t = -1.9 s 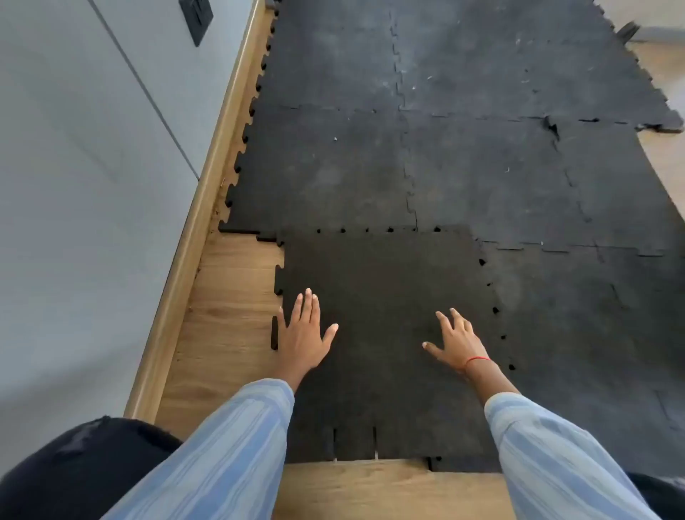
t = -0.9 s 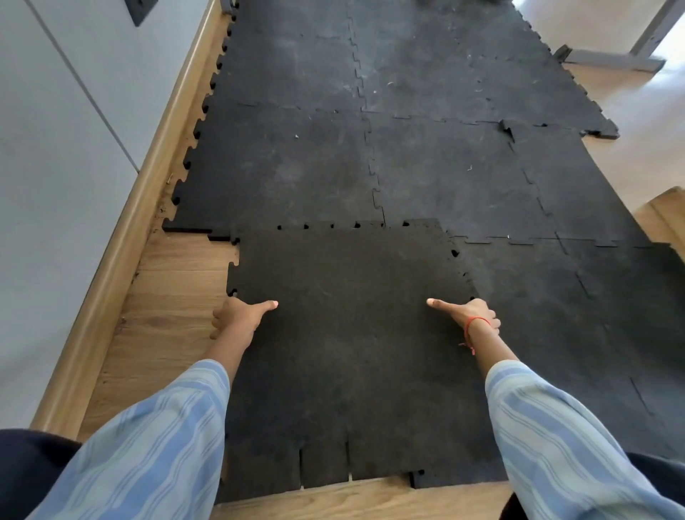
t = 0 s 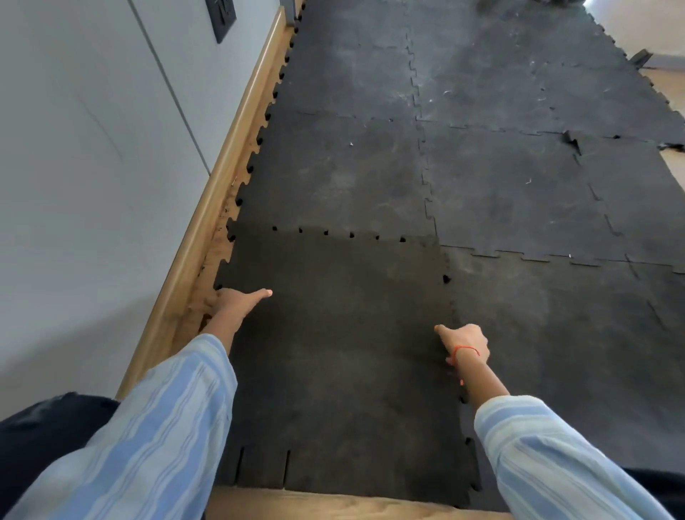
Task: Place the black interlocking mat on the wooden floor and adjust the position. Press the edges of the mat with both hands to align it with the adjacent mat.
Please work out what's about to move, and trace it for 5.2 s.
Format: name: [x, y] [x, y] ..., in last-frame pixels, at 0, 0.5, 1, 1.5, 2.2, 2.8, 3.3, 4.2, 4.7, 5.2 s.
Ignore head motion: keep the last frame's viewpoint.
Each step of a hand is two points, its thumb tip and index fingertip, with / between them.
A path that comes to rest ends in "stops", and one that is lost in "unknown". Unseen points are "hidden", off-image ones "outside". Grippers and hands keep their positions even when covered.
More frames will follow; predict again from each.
black interlocking mat: [332, 353] [333, 342] [336, 340] [330, 341] [323, 335] [325, 340] [324, 340] [320, 337] stops
left hand: [272, 291]/[218, 290] [330, 282]/[306, 228] [328, 284]/[310, 227] [326, 280]/[302, 226] [317, 272]/[293, 223] [320, 271]/[306, 234] [321, 271]/[300, 233] [340, 274]/[336, 242] [340, 261]/[344, 237] [340, 262]/[346, 238]
right hand: [437, 328]/[448, 343] [373, 302]/[405, 266] [363, 292]/[384, 239] [341, 276]/[378, 234] [328, 274]/[367, 235] [335, 278]/[365, 232] [336, 277]/[358, 240] [337, 280]/[358, 238] [347, 293]/[358, 235] [346, 293]/[358, 235]

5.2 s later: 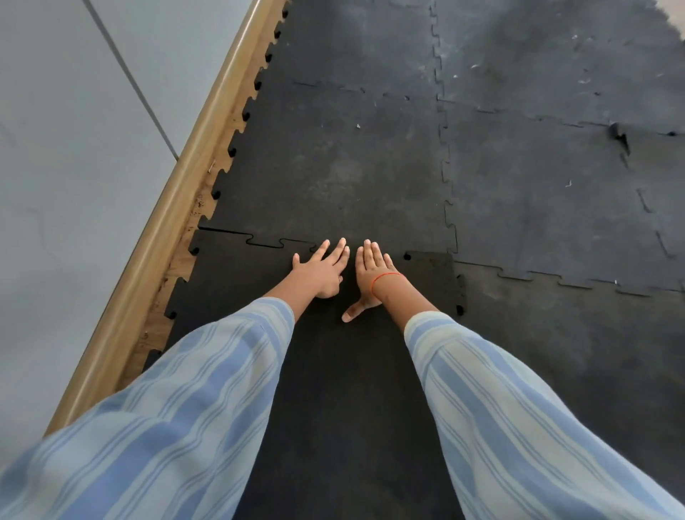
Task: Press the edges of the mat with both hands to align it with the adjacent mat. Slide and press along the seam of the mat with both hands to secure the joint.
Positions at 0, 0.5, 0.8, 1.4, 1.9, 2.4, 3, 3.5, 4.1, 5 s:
black interlocking mat: [305, 374] [310, 376] [308, 375] [306, 372] [298, 386] stops
left hand: [337, 279]/[347, 248] [373, 285]/[372, 252] [377, 290]/[372, 252] [379, 288]/[374, 254] [419, 299]/[427, 271] [428, 292]/[436, 266] [429, 327]/[424, 300] [454, 358]/[429, 317] [462, 392]/[471, 360] [453, 386]/[455, 353]
right hand: [344, 319]/[361, 245] [388, 310]/[426, 246] [389, 312]/[423, 247] [388, 308]/[435, 265] [447, 318]/[455, 301] [447, 298]/[457, 278] [470, 351]/[469, 323] [493, 413]/[497, 383] [494, 478]/[501, 449] [458, 462]/[472, 431]

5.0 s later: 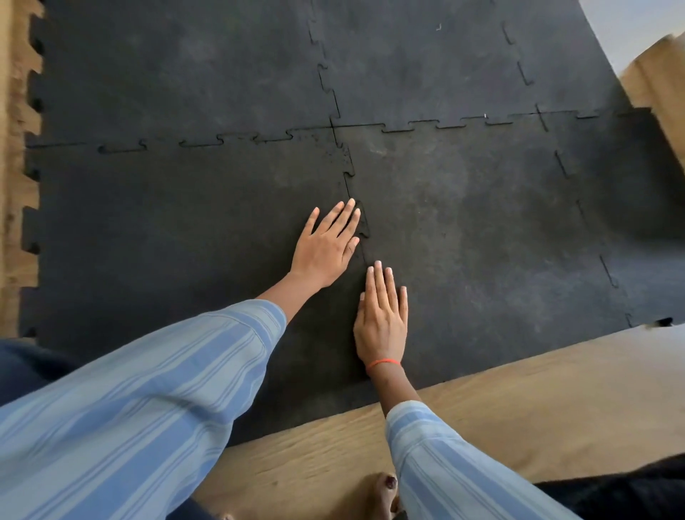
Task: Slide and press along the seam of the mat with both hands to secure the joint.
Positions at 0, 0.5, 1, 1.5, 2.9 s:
left hand: [353, 237]/[352, 210] [353, 229]/[356, 200] [344, 191]/[337, 159] [296, 179]/[285, 147] [173, 196]/[90, 151]
right hand: [367, 294]/[377, 269] [353, 295]/[361, 272] [341, 251]/[357, 224] [326, 176]/[337, 151] [212, 193]/[235, 136]

